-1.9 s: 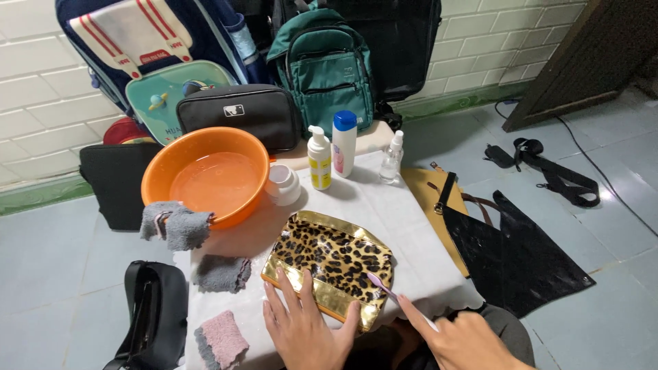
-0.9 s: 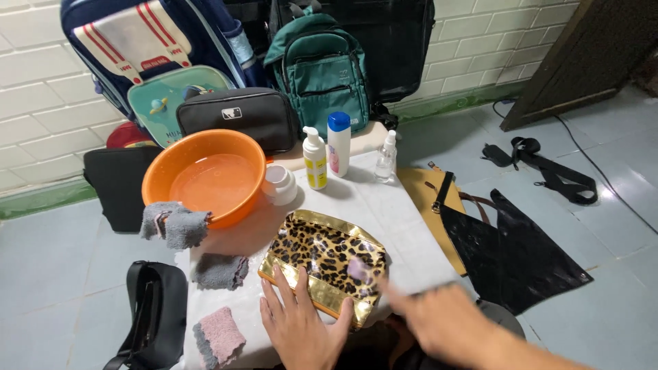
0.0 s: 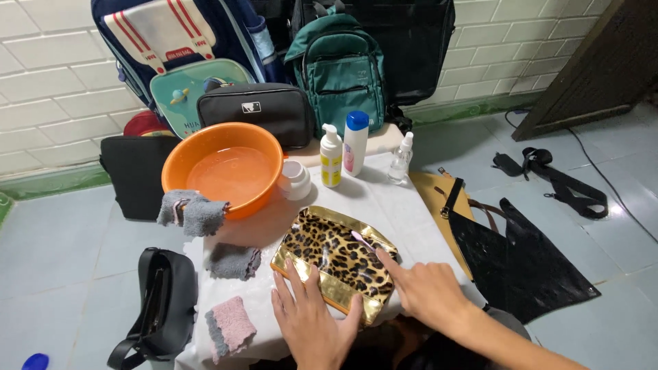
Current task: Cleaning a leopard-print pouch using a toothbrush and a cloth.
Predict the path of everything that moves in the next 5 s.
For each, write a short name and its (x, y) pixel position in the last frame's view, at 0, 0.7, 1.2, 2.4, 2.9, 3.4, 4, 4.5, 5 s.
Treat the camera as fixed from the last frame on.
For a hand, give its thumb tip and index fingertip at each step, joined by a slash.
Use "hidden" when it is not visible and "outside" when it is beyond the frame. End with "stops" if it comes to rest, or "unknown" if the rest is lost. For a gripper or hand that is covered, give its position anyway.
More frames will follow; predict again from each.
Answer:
leopard-print pouch with gold trim: (336, 260) (344, 275) stops
pink toothbrush: (374, 251) (384, 276) (385, 238) (381, 294) (374, 288) (354, 320) (345, 277) (369, 256) (381, 280)
left hand: (359, 298)/(312, 269) (318, 271)/(305, 271) (322, 265)/(312, 265) (322, 267)/(304, 271) (319, 260)/(318, 223) (307, 253)/(313, 238) (302, 252)/(311, 228) (313, 248)/(312, 232) (326, 254)/(313, 229)
right hand: (395, 279)/(385, 246) (423, 285)/(392, 272) (405, 233)/(402, 239) (387, 335)/(392, 327) (399, 311)/(375, 289) (389, 351)/(371, 330) (371, 297)/(349, 274) (390, 274)/(352, 236) (418, 292)/(385, 289)

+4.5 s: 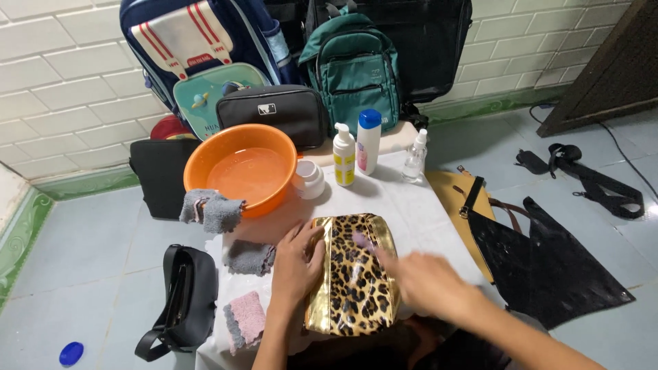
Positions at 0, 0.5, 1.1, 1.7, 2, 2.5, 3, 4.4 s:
leopard-print pouch with gold trim: (352, 273) (352, 273) (354, 275) (354, 272) (359, 268) (336, 261) (337, 261) (330, 260)
pink toothbrush: (377, 253) (390, 277) (392, 304) (375, 300) (371, 312) (393, 288) (378, 320) (410, 282)
left hand: (323, 245)/(322, 229) (336, 251)/(324, 227) (335, 253)/(325, 229) (334, 251)/(318, 227) (337, 279)/(308, 260) (317, 271)/(320, 271) (329, 290)/(322, 265) (340, 298)/(317, 267)
right hand: (398, 270)/(360, 233) (427, 289)/(394, 285) (427, 348)/(404, 298) (397, 351)/(388, 300) (398, 359)/(386, 312) (419, 322)/(401, 287) (409, 360)/(392, 316) (440, 322)/(420, 274)

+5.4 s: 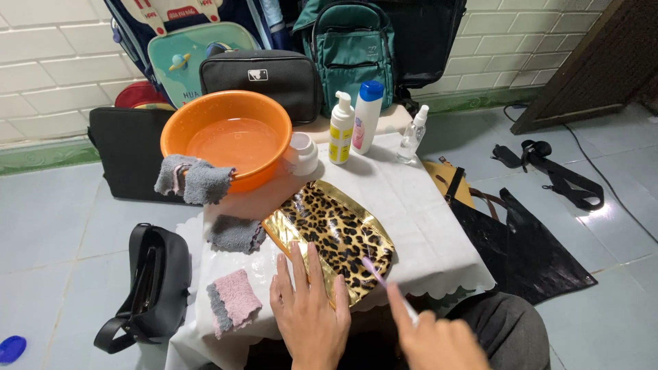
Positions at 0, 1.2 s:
pink toothbrush: (387, 285) (350, 267)
right hand: (416, 326)/(397, 275) (380, 302)/(357, 264)

